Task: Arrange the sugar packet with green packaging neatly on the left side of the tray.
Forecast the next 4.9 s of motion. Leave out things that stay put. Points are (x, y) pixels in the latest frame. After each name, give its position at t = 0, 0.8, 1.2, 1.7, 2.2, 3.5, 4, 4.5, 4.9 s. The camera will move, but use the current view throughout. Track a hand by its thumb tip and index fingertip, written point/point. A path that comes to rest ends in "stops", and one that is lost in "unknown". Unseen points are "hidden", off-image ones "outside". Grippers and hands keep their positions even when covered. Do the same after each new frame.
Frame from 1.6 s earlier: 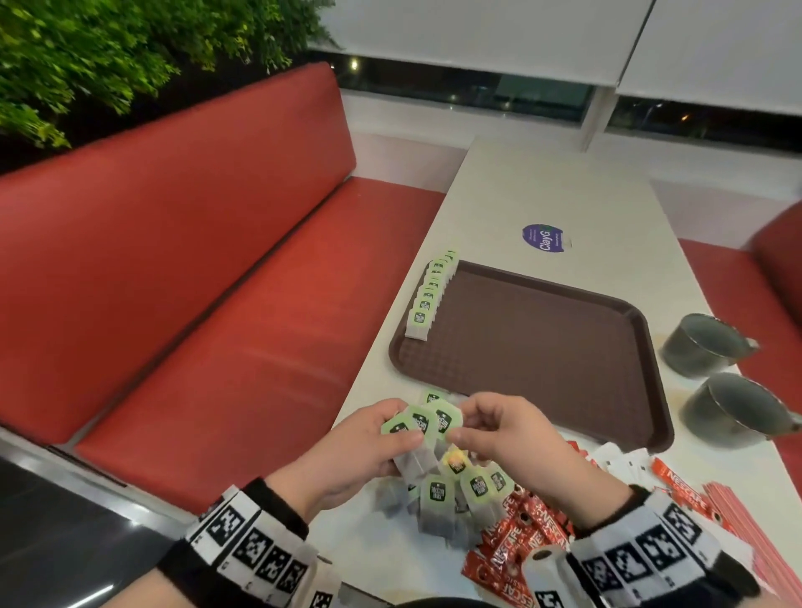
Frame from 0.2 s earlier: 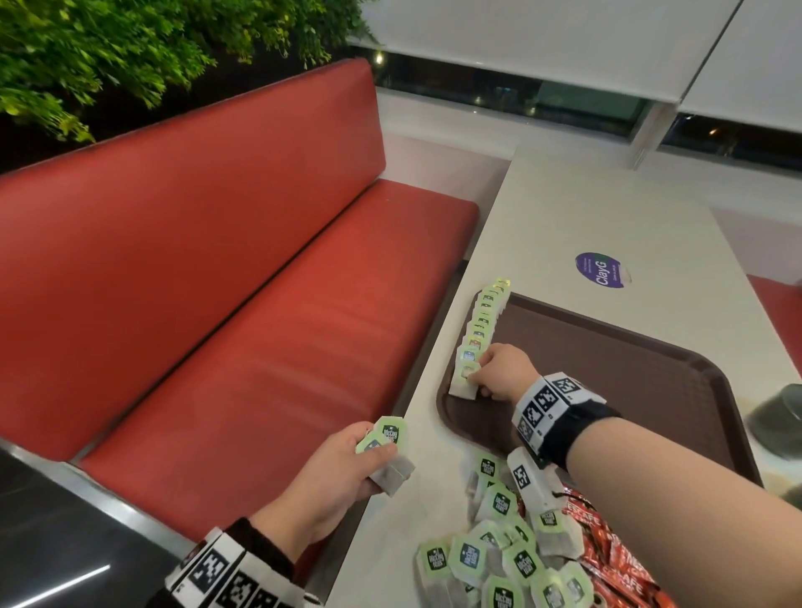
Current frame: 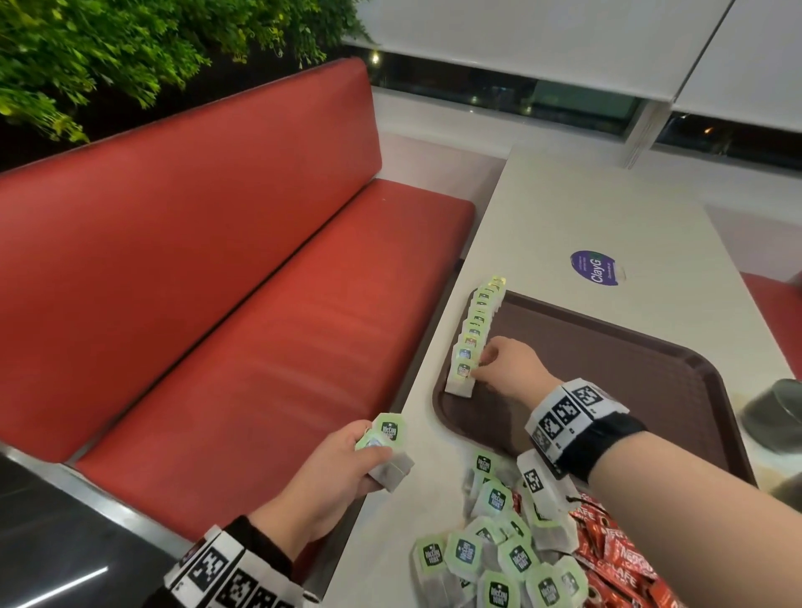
green-label packet: (391, 443) (467, 375) (459, 386) stops
green-label packet: (373, 449) (410, 447) (400, 440) (411, 429) (483, 377) (514, 295) stops
left hand: (391, 450)/(398, 441) (416, 451)/(406, 427) (406, 445)/(400, 416) (417, 440)/(415, 428) (465, 411)/(458, 385) (403, 455)/(402, 443) (463, 592)/(469, 511) (450, 594)/(473, 537) (437, 598)/(461, 539)
right hand: (471, 371)/(482, 364) (476, 371)/(479, 375) (467, 380)/(474, 374) (474, 384)/(481, 386) (492, 373)/(496, 375) (551, 288)/(553, 286) (571, 521)/(570, 512) outside/(655, 601) outside

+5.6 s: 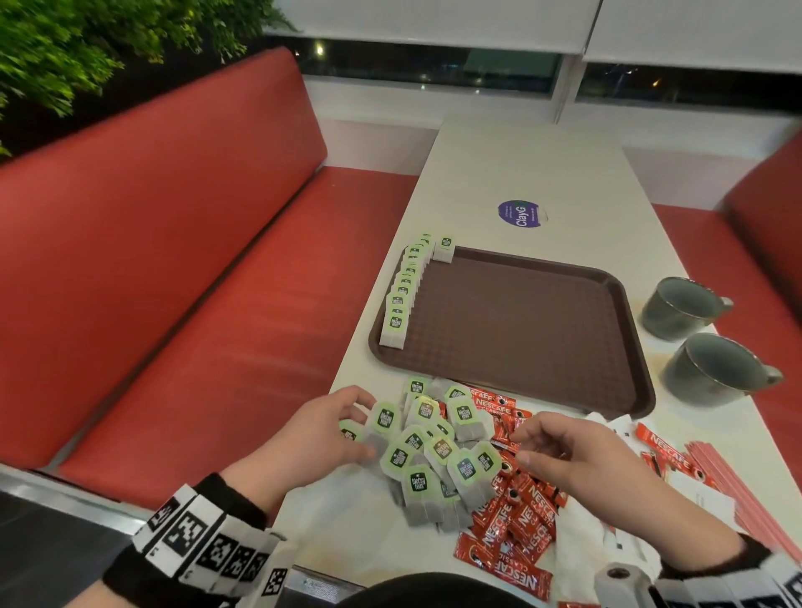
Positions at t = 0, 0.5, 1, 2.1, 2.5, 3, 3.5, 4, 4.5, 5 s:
green-label packet: (382, 424) (425, 395) (436, 311) (448, 248) (441, 249) (438, 235) (438, 235) (438, 235) hidden hidden
green-label packet: (355, 435) (390, 409) (406, 423) (398, 398) (386, 319) (400, 296) (443, 254) (438, 260) stops
left hand: (378, 456)/(380, 412) (415, 423)/(420, 383) (391, 407)/(388, 391) (393, 413)/(393, 401) (379, 325)/(380, 320) (395, 304)/(395, 298) (375, 325)/(369, 311) (354, 346)/(342, 335) (403, 393)/(397, 374) (426, 427)/(414, 367)
right hand: (514, 460)/(514, 452) (435, 403)/(444, 408) (444, 317)/(449, 319) (455, 253)/(457, 256) (449, 254)/(451, 250) (411, 290)/(411, 289) (451, 261)/(454, 252) (450, 258)/(453, 255) (467, 375)/(466, 366) (534, 468)/(533, 459)

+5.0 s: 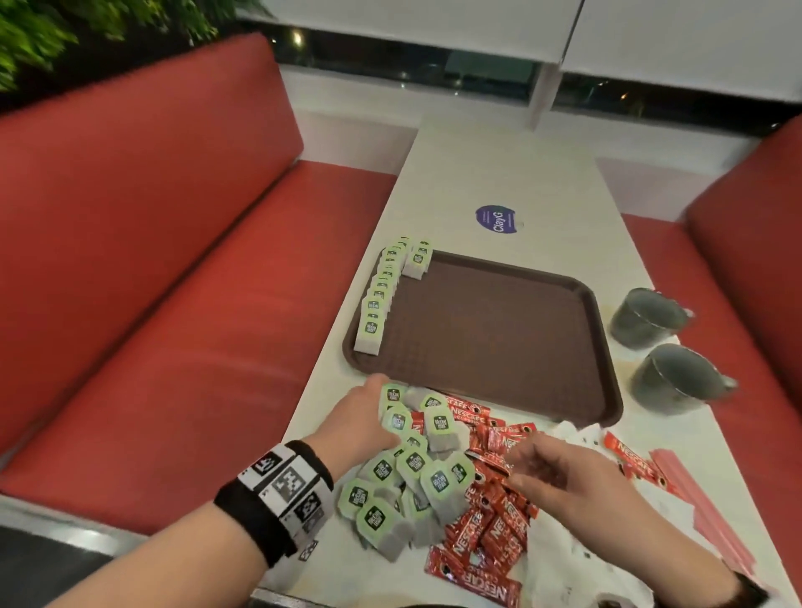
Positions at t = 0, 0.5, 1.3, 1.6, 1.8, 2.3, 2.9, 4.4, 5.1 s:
green-label packet: (397, 422) (394, 412) (421, 394) (413, 362) (422, 301) (413, 268) (405, 251) hidden hidden
green-label packet: (392, 397) (361, 395) (405, 375) (388, 377) (366, 370) (353, 376) (363, 357) (412, 276) (412, 276)
left hand: (400, 437)/(389, 374) (387, 421)/(384, 420) (417, 395)/(421, 374) (381, 362)/(395, 355) (353, 348)/(367, 342) (341, 354)/(347, 346) (345, 334)/(350, 335) (352, 368)/(351, 363) (390, 413)/(391, 388)
right hand: (508, 482)/(507, 474) (595, 518)/(596, 513) (429, 402)/(439, 411) (421, 366)/(433, 373) (430, 306)/(435, 311) (423, 272)/(420, 273) (390, 281)/(392, 285) (394, 281)/(398, 283) (429, 446)/(458, 425)

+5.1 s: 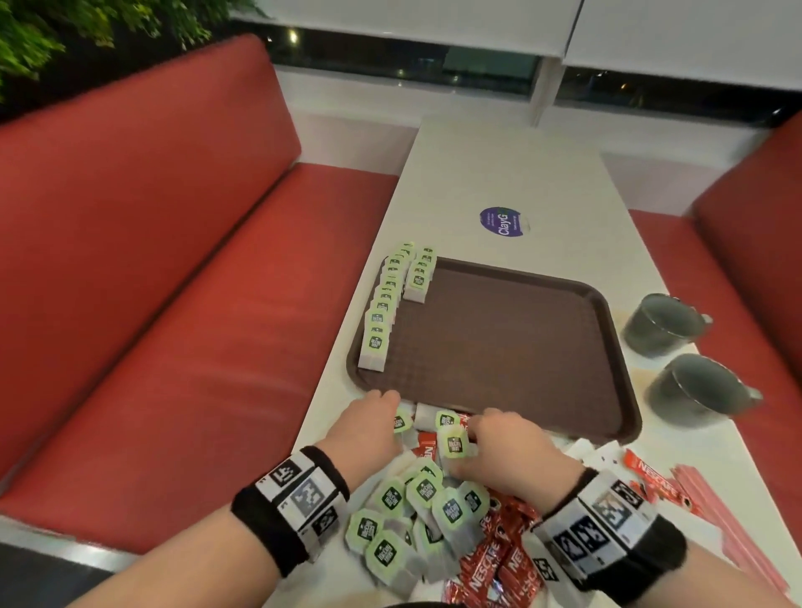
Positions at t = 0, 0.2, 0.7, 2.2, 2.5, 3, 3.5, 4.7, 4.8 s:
green-label packet: (402, 420) (400, 433) (395, 432) (394, 384) (388, 388) (393, 385) (408, 392) (331, 366) (333, 365)
green-label packet: (454, 446) (449, 444) (439, 448) (414, 383) (406, 392) (409, 386) (422, 398) (349, 368) (351, 367)
green-label packet: hidden hidden hidden (442, 401) (446, 403) (439, 397) (455, 383) (411, 292) (411, 292)
left hand: (397, 435)/(397, 407) (394, 440)/(397, 402) (402, 432)/(396, 432) (415, 381)/(423, 375) (409, 391)/(413, 381) (414, 381)/(424, 374) (431, 398)/(443, 385) (352, 368)/(353, 360) (354, 368)/(355, 358)
right hand: (440, 472)/(470, 446) (445, 480)/(463, 443) (451, 449)/(452, 438) (444, 410)/(442, 397) (452, 407)/(450, 393) (443, 391)/(433, 390) (444, 395)/(440, 360) (423, 297)/(426, 293) (424, 290)/(428, 288)

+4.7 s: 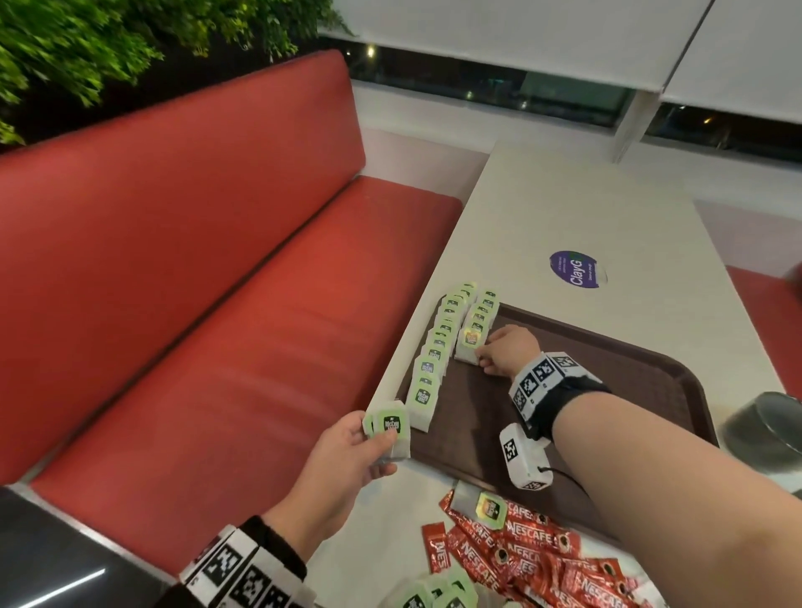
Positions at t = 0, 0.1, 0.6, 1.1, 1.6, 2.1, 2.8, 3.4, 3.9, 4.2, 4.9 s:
green-label packet: (373, 425) (376, 425) (409, 429) (386, 423) (399, 424) (462, 386) (462, 364) (464, 371) stops
green-label packet: (393, 431) (396, 431) (434, 415) (467, 358) (468, 355) (468, 355) hidden hidden hidden hidden hidden
green-label packet: (482, 506) (482, 506) (482, 506) (482, 506) (482, 506) (482, 506) (482, 506) (482, 506) (458, 506) (451, 516) (444, 483)
left hand: (397, 432)/(399, 421) (399, 432)/(402, 419) (413, 423)/(424, 422) (385, 416)/(393, 416) (396, 432)/(405, 421) (409, 435)/(404, 411) (384, 445)/(380, 425) (402, 480)/(405, 472) (448, 525)/(444, 493) (460, 537)/(469, 527) (460, 508)/(454, 504)
right hand: (482, 349)/(486, 346) (485, 343)/(490, 342) (434, 413)/(440, 420) (475, 358)/(476, 355) (461, 371)/(463, 370) (470, 393)/(474, 397) (476, 371)/(474, 374) (510, 511)/(499, 509) (485, 539)/(470, 534) (497, 547)/(480, 554) outside

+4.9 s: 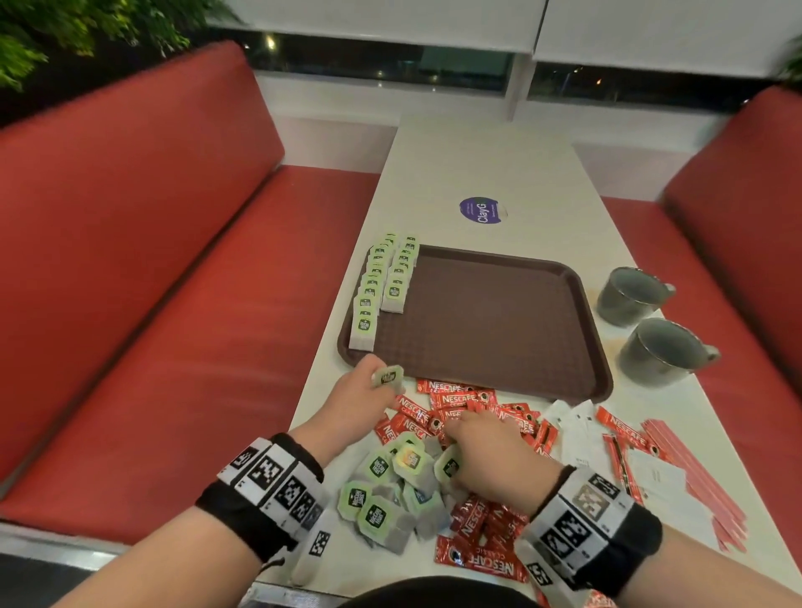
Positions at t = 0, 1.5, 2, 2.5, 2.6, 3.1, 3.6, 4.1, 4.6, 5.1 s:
green-label packet: (388, 377) (324, 366) (322, 353) (337, 348) (334, 352) (332, 355) (357, 342) (390, 318) stops
green-label packet: hidden (348, 352) (346, 338) (368, 325) (384, 316) (387, 310) (387, 300) hidden hidden hidden
green-label packet: (449, 468) (392, 305) (390, 306) (386, 293) (386, 293) hidden hidden hidden hidden hidden
left hand: (399, 382)/(394, 380) (348, 363)/(354, 363) (346, 350)/(353, 348) (357, 354)/(360, 345) (350, 367)/(351, 350) (344, 360)/(347, 351) (367, 354)/(367, 344) (338, 368)/(337, 367) (330, 372)/(329, 371) (371, 428)/(368, 415)
right hand: (454, 469)/(446, 448) (401, 310)/(405, 304) (397, 301)/(404, 294) (377, 335)/(384, 339) (391, 325)/(399, 325) (395, 309)/(402, 305) (363, 346)/(371, 346) (397, 319)/(402, 312) (396, 308)/(400, 307) (419, 354)/(420, 346)

